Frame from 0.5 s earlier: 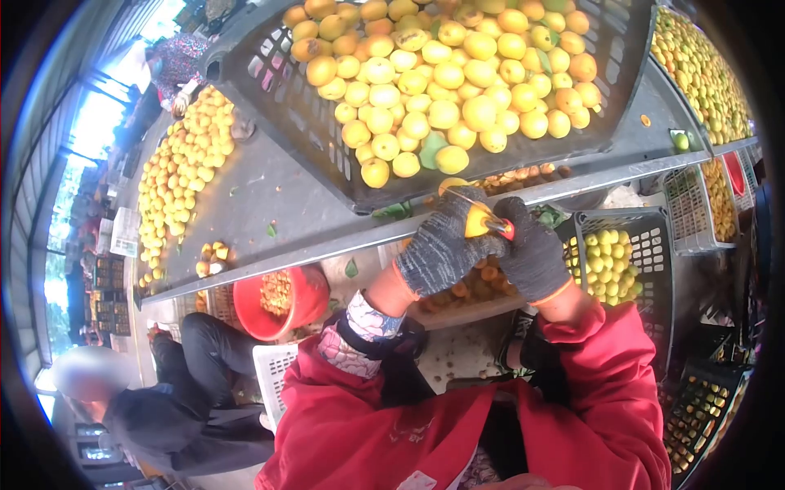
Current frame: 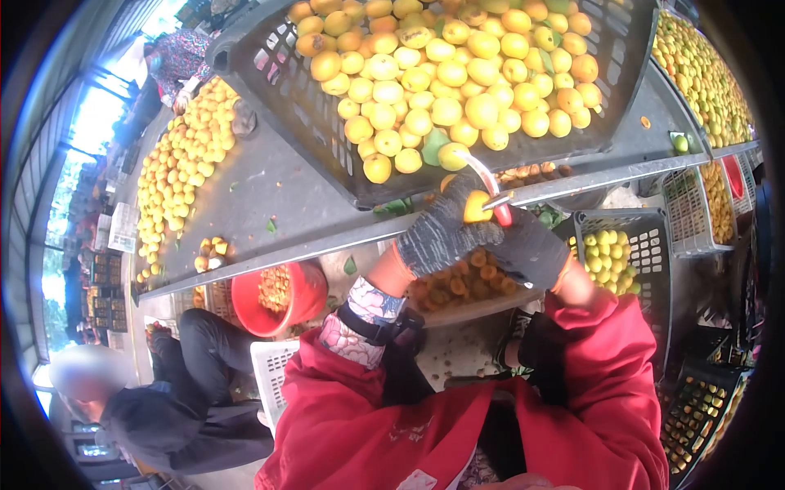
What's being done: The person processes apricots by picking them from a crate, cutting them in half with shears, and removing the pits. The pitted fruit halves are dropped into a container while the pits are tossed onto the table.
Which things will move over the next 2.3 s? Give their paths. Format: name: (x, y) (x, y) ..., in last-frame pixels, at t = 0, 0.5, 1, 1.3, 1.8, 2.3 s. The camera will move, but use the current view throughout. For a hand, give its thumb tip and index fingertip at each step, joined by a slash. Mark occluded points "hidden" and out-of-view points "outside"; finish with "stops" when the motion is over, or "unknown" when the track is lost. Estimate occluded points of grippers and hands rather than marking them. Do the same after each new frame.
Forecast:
red-handled cutting tool: (495, 198) (518, 183) (515, 195) (504, 209) (493, 211) (497, 211)
yellow apricot: (476, 207) (466, 193) (457, 191) (454, 187) (449, 183) (458, 181)
left hand: (509, 239)/(504, 202) (481, 222)/(467, 169) (440, 193)/(460, 169) (454, 204)/(458, 171) (450, 193)/(449, 161) (463, 209)/(462, 170)
right hand: (489, 245)/(479, 232) (507, 202)/(514, 194) (497, 225)/(497, 219) (496, 232)/(504, 217) stops

